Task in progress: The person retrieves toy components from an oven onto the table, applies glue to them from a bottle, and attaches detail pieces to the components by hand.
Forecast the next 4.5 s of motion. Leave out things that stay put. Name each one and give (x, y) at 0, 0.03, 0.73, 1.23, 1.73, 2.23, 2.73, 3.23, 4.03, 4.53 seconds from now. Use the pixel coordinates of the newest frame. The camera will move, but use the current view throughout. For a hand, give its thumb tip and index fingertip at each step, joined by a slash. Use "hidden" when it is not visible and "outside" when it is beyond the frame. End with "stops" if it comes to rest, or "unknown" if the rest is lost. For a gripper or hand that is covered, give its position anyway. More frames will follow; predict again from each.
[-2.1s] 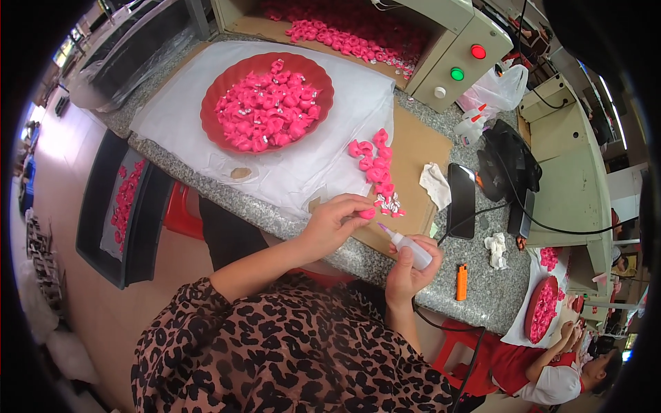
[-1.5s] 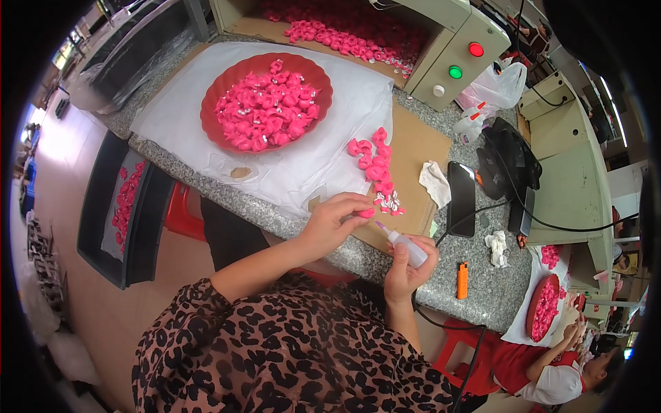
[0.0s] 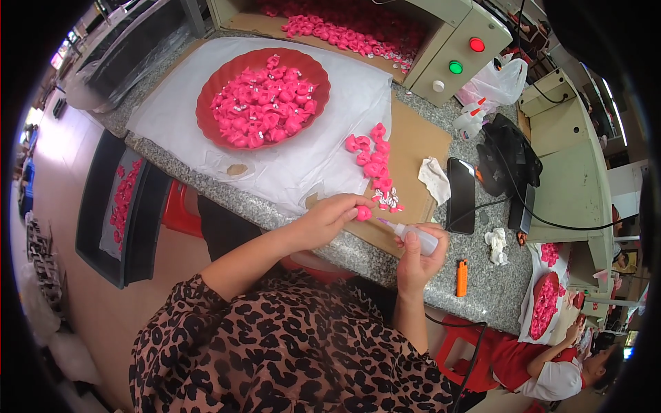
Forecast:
small translucent glue bottle: (417, 239) (417, 239) (416, 238) (414, 241) (413, 243) (413, 242) (422, 233) (419, 224) (394, 245) (391, 245)
tiny white and pink detail piece: hidden hidden hidden hidden hidden hidden hidden (398, 209) (382, 224) (376, 226)
left hand: (359, 214)/(371, 206) (360, 214)/(372, 206) (360, 216)/(373, 210) (360, 216)/(373, 207) (359, 216)/(369, 206) (358, 218)/(367, 206) (361, 218)/(362, 207) (369, 217)/(368, 215) (371, 225)/(374, 218) (368, 227)/(371, 220)
right hand: (414, 235)/(422, 230) (413, 235)/(422, 230) (410, 234)/(421, 230) (408, 237)/(419, 233) (407, 239)/(419, 235) (410, 237)/(419, 235) (415, 239)/(422, 224) (411, 221)/(412, 215) (391, 230)/(386, 229) (383, 231)/(381, 229)

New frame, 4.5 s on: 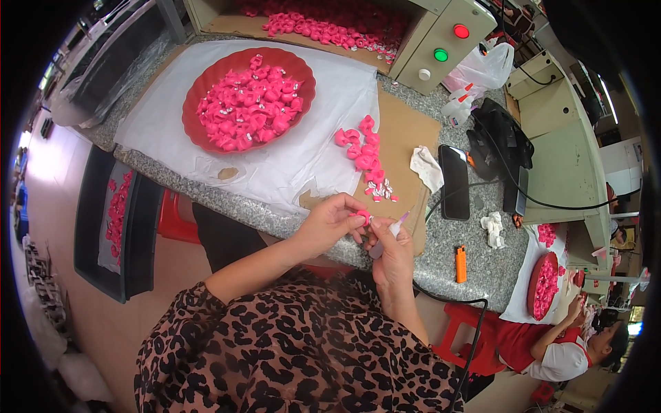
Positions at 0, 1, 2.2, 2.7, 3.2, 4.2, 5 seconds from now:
small translucent glue bottle: (387, 236) (379, 235) (389, 240) (394, 236) (397, 234) (403, 245) (399, 246)
pink toy component: (362, 218) (361, 218) (358, 213) (252, 98) hidden hidden hidden
pink toy component: (341, 137) (341, 137) (341, 137) (341, 137) (341, 138) (357, 210) (356, 211)
left hand: (363, 221)/(366, 213) (371, 226)/(377, 227) (350, 207)/(372, 219) (263, 108)/(255, 90) (338, 148)/(340, 135) (361, 219)/(363, 209) (359, 219)/(362, 209)
right hand: (379, 223)/(377, 222) (374, 222)/(364, 218) (404, 220)/(380, 223) (407, 225)/(395, 221) (410, 227)/(399, 218) (398, 243)/(408, 237) (392, 245)/(404, 238)

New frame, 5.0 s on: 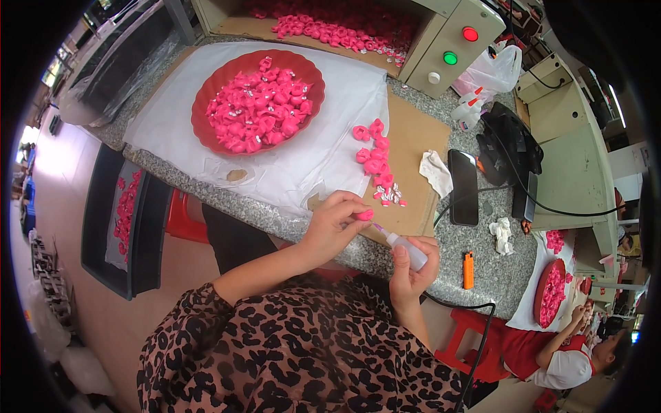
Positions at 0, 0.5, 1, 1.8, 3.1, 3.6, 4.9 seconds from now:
small translucent glue bottle: (407, 251) (407, 251) (407, 251) (422, 243) (418, 243) (414, 248) (420, 238)
right hand: (400, 249)/(412, 243) (399, 249)/(411, 243) (402, 248)/(412, 243) (420, 241)/(426, 236) (415, 240)/(420, 236) (410, 244)/(417, 240) (423, 240)/(424, 230)

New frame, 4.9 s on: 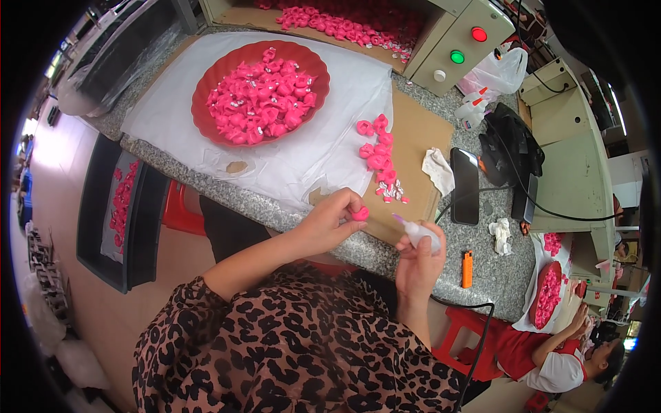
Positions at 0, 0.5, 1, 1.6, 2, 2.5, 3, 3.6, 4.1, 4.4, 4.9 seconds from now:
small translucent glue bottle: (420, 235) (425, 228) (407, 206) (408, 232) (401, 235) (399, 231) (392, 239) (384, 243) stops
pink toy component: (360, 214) (354, 211) (359, 214) (363, 218) (363, 221) (364, 225) (363, 222) (367, 222) stops
left hand: (365, 225)/(359, 213) (359, 227)/(354, 215) (362, 230)/(360, 214) (364, 230)/(379, 210) (365, 230)/(377, 215) (365, 229)/(376, 221) (366, 225)/(378, 217) (378, 229)/(382, 231) (382, 230)/(383, 234) (384, 232)/(384, 234) (377, 232)/(382, 223)
right hand: (424, 238)/(424, 227) (421, 225)/(426, 218) (394, 202)/(406, 210) (385, 230)/(385, 229) (378, 234)/(379, 234) (375, 236)/(378, 237) (374, 228)/(373, 224) (382, 223)/(375, 227) (385, 225)/(376, 231) (388, 224)/(377, 233) (393, 219)/(381, 226)

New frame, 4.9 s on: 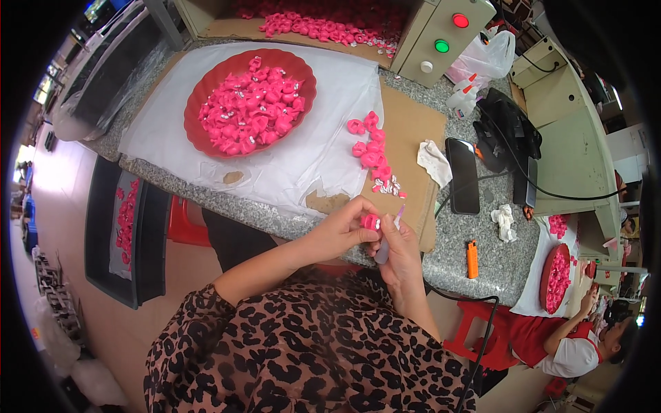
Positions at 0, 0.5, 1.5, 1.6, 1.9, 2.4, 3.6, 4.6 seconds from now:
small translucent glue bottle: (387, 242) (391, 243) (391, 219) (388, 217) (386, 214) (421, 211) (401, 232) (405, 229)
pink toy component: (371, 222) (346, 195) hidden hidden hidden hidden hidden hidden
pink toy component: (359, 150) (359, 150) (363, 199) (366, 204) (364, 217) (358, 198) hidden (354, 197)
left hand: (377, 229)/(382, 220) (340, 193)/(350, 192) (359, 202)/(367, 187) (364, 213)/(372, 198) (365, 221)/(369, 212) (361, 207)/(366, 197) unknown
right hand: (392, 215)/(381, 223) (401, 215)/(384, 224) (400, 211)/(391, 205) (400, 209)/(391, 203) (396, 211)/(388, 201) (424, 214)/(424, 202) (394, 230)/(405, 223) (400, 228)/(409, 219)

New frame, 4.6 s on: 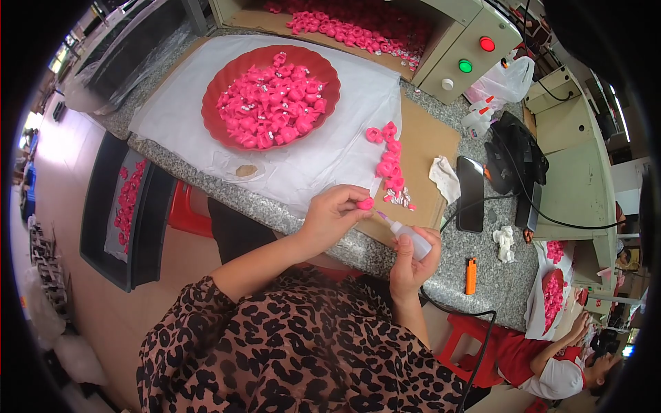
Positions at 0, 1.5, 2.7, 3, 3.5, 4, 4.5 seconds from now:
small translucent glue bottle: (411, 241) (416, 237) (410, 239) (424, 228) (435, 224) (427, 215) (425, 219)
pink toy component: (365, 203) (364, 208) (361, 208) (359, 208) (374, 216) (373, 221) (379, 220)
left hand: (367, 213)/(369, 203) (363, 213)/(378, 198) (364, 219)/(363, 208) (364, 222)/(360, 208) (376, 231)/(374, 221) (374, 234)/(374, 223) (376, 229)/(376, 222)
right hand: (407, 239)/(416, 231) (413, 233)/(420, 227) (406, 237)/(416, 229) (428, 232)/(427, 221) (437, 220)/(439, 213) (417, 210)/(422, 206) (411, 219)/(419, 218)

